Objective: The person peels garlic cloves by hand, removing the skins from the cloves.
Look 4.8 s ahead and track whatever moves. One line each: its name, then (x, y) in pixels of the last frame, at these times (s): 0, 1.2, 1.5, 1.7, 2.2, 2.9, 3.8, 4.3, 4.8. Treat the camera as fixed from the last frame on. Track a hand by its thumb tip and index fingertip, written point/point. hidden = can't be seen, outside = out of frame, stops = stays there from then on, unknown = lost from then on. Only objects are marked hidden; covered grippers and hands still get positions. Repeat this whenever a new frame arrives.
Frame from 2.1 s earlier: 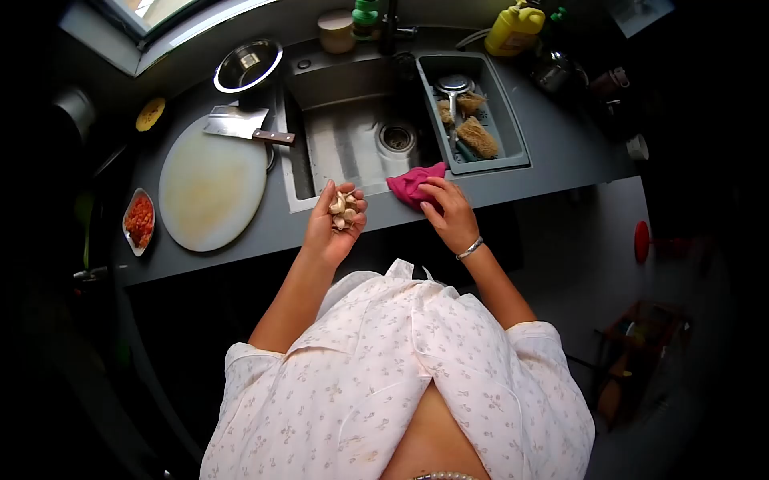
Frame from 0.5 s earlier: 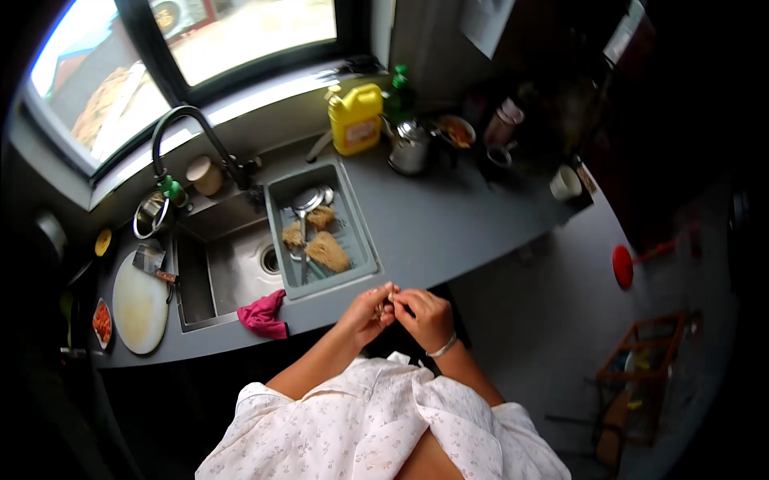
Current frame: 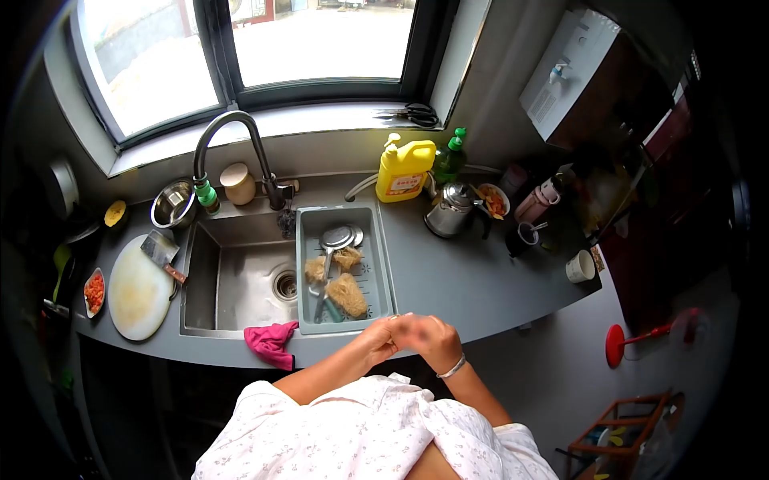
bunch of garlic cloves: hidden (419, 304) (423, 299) (426, 288) (420, 291) (428, 292) (425, 285) (423, 284) (417, 270)
garlic clove: hidden (431, 284) (432, 282) (442, 279) (436, 282) (439, 288) (433, 271) (428, 268) (430, 265)
left hand: (410, 311)/(414, 322) (426, 285)/(428, 283) (429, 280)/(430, 278) (442, 282)/(438, 278) (435, 285)/(432, 282) (442, 290)/(439, 288) (432, 269)/(433, 270) (426, 266)/(427, 270) (430, 262)/(430, 266)
right hand: (412, 330)/(418, 330) (450, 280)/(444, 285) (449, 276)/(445, 280) (448, 280)/(442, 279) (445, 286)/(440, 284) (444, 284)/(444, 286) (447, 281)/(445, 284) (452, 287)/(446, 280) (437, 318)/(427, 315)

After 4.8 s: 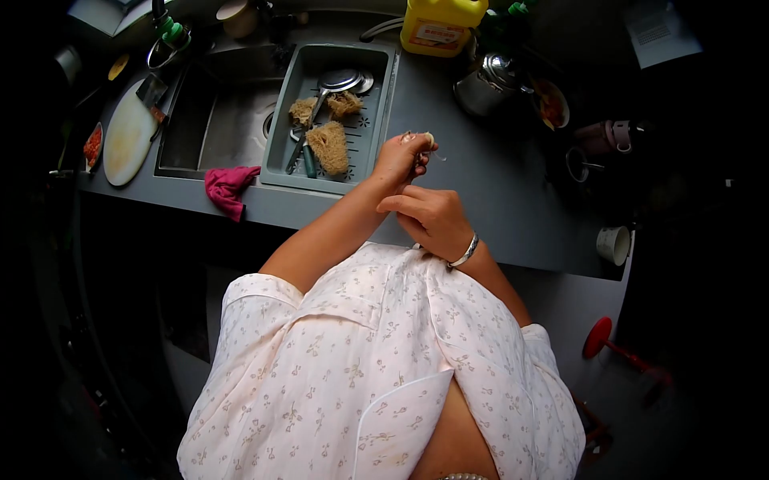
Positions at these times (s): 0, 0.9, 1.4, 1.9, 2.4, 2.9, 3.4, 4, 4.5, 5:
bunch of garlic cloves: (408, 140) (414, 139) (416, 140) (417, 136) (421, 139) (426, 142) (427, 149) (410, 158) (409, 160) (406, 166)
garlic clove: (429, 139) (433, 140) (436, 140) (440, 140) (443, 140) (448, 140) (450, 152) (438, 156) (436, 159) (433, 174)
left hand: (429, 136)/(429, 142) (435, 139)/(434, 141) (437, 142)/(434, 141) (435, 135)/(437, 143) (448, 129)/(445, 137) (448, 139)/(447, 141) (454, 154)/(452, 151) (436, 162)/(436, 156) (432, 163)/(433, 157) (428, 177)/(431, 169)
right hand: (400, 214)/(383, 205) (428, 185)/(420, 178) (430, 189)/(421, 185) (395, 183)/(418, 141) (389, 183)/(408, 141) (461, 144)/(464, 139) (460, 149)/(457, 151) (448, 155)/(445, 156) (447, 162)/(445, 159) (444, 179)/(447, 176)

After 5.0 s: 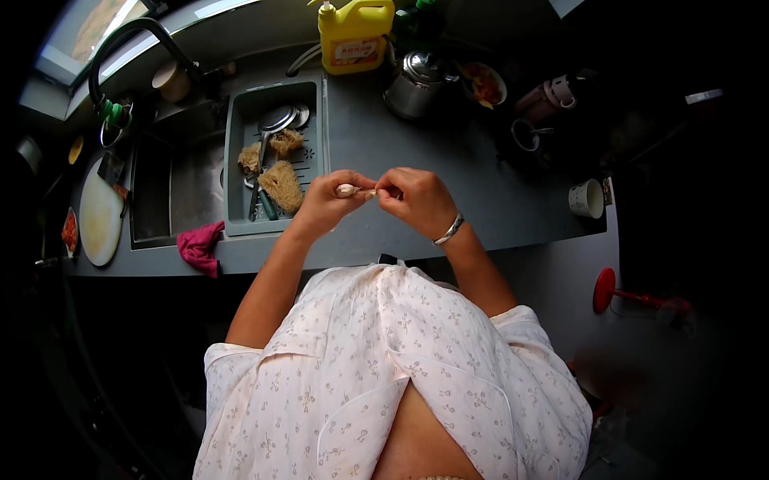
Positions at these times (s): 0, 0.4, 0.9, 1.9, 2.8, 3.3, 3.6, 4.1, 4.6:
bunch of garlic cloves: (346, 190) (352, 192) (360, 181) (359, 184) (348, 178) (345, 170) (357, 188) (355, 194) (351, 199)
garlic clove: (373, 191) (372, 173) (367, 166) (360, 166) (364, 165) (367, 164) (362, 167) (364, 174) (374, 178)
left hand: (369, 195)/(371, 186) (363, 162)/(374, 164) (360, 158)/(363, 162) (347, 157)/(357, 168) (365, 159)/(370, 172) (356, 152)/(363, 166) (350, 156)/(359, 170) (354, 161)/(366, 175) (352, 166)/(366, 172)
right hand: (383, 193)/(385, 189) (380, 173)/(379, 178) (374, 164)/(375, 168) (366, 169)/(375, 153) (330, 201)/(324, 165) (373, 159)/(378, 145) (380, 166)/(376, 164) (373, 182)/(376, 176) (382, 178)/(390, 179)

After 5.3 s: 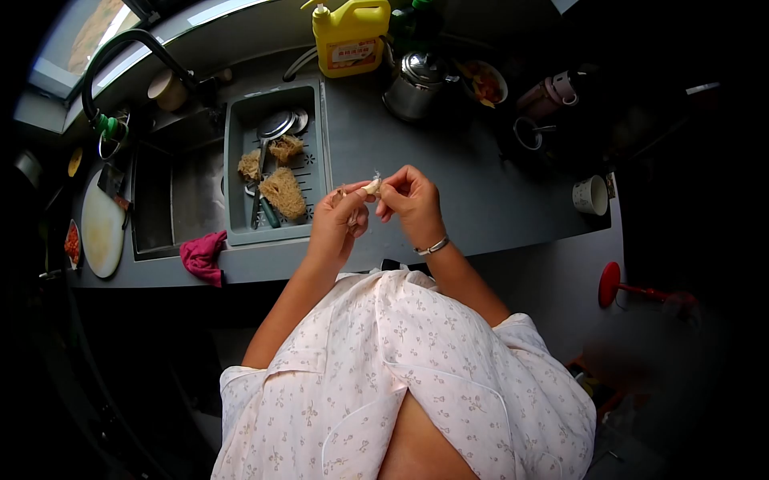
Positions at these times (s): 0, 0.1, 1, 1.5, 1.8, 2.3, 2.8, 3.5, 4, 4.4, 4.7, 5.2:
bunch of garlic cloves: (352, 217) (350, 216) (366, 196) (370, 199) (361, 203) (357, 216) (360, 218) (349, 219) (345, 223) (357, 226) (366, 214) (361, 187)
garlic clove: (371, 187) (367, 187) (382, 159) (380, 168) (410, 165) hidden hidden hidden hidden (411, 218) (425, 208) (432, 202)
garlic clove: hidden hidden hidden hidden hidden hidden (370, 204) (376, 198) (375, 211) (385, 206) (390, 191) (402, 185)
left hand: (363, 191)/(369, 185) (359, 189)/(366, 185) (368, 158)/(388, 165) (373, 165)/(382, 175) (357, 165)/(382, 168) (347, 177)/(377, 185) (361, 188)/(372, 189) (367, 188)/(367, 198) (369, 203)/(367, 205) (378, 197)/(376, 206) (382, 179)/(382, 199) (389, 188)/(385, 180)
right hand: (381, 186)/(387, 190) (389, 179)/(389, 177) (376, 187)/(370, 191) (385, 165)/(375, 158) (421, 155)/(408, 155) (369, 202)/(367, 193) (381, 189)/(378, 195) (389, 200)/(383, 203) (384, 211)/(384, 215) (393, 205)/(391, 211) (405, 196)/(405, 192) (411, 185)/(408, 188)

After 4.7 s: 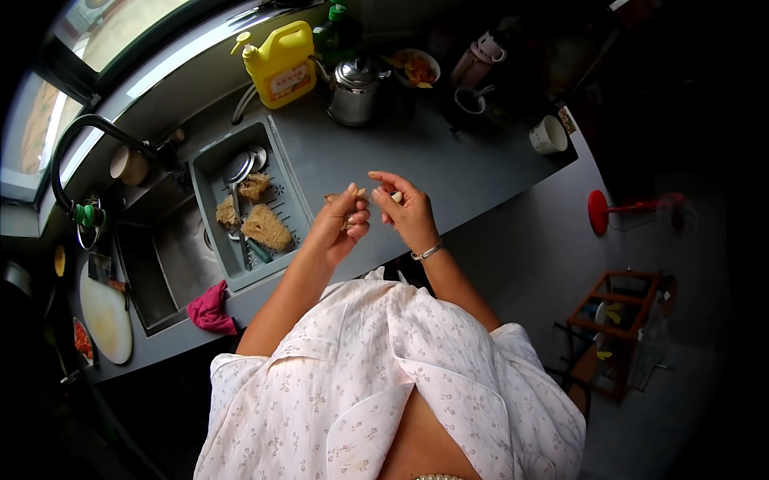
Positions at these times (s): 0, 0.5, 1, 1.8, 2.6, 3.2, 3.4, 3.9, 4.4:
bunch of garlic cloves: (346, 220) (334, 197) (339, 202) (336, 200) (341, 214) stops
garlic clove: (361, 192) (370, 184) (363, 189) (361, 190) (351, 178) (359, 187) (359, 187) (357, 191) (357, 193)
left hand: (350, 184)/(356, 202) (358, 190)/(353, 184) (361, 199)/(360, 192) (356, 194)/(353, 195) (345, 181)/(349, 191) (353, 189)/(354, 192) (351, 186)/(351, 188) (348, 185)/(347, 193) (350, 189)/(349, 198)

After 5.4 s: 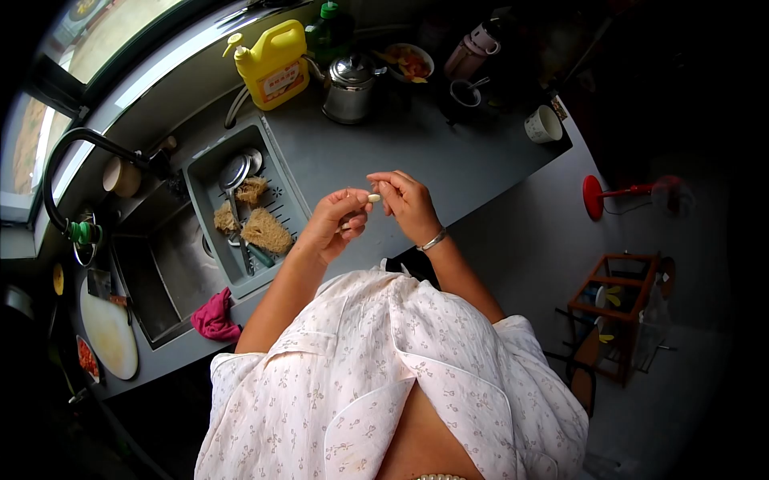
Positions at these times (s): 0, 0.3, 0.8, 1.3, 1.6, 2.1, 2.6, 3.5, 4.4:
garlic clove: (374, 198) (368, 192) (360, 189) (364, 189) (365, 191) (386, 185) hidden hidden hidden
left hand: (364, 195)/(365, 200) (359, 194)/(360, 192) (349, 190)/(350, 191) (356, 193)/(354, 197) (357, 194)/(355, 197) (355, 188)/(352, 194) (356, 179)/(371, 189) (361, 188)/(366, 196) (361, 191)/(357, 201)
right hand: (377, 187)/(372, 182) (387, 182)/(379, 182) (380, 180)/(377, 184) (372, 183)/(371, 187) (372, 184)/(368, 190) (396, 177)/(385, 185) (377, 185)/(378, 182) (376, 176)/(375, 184) (373, 205)/(380, 204)

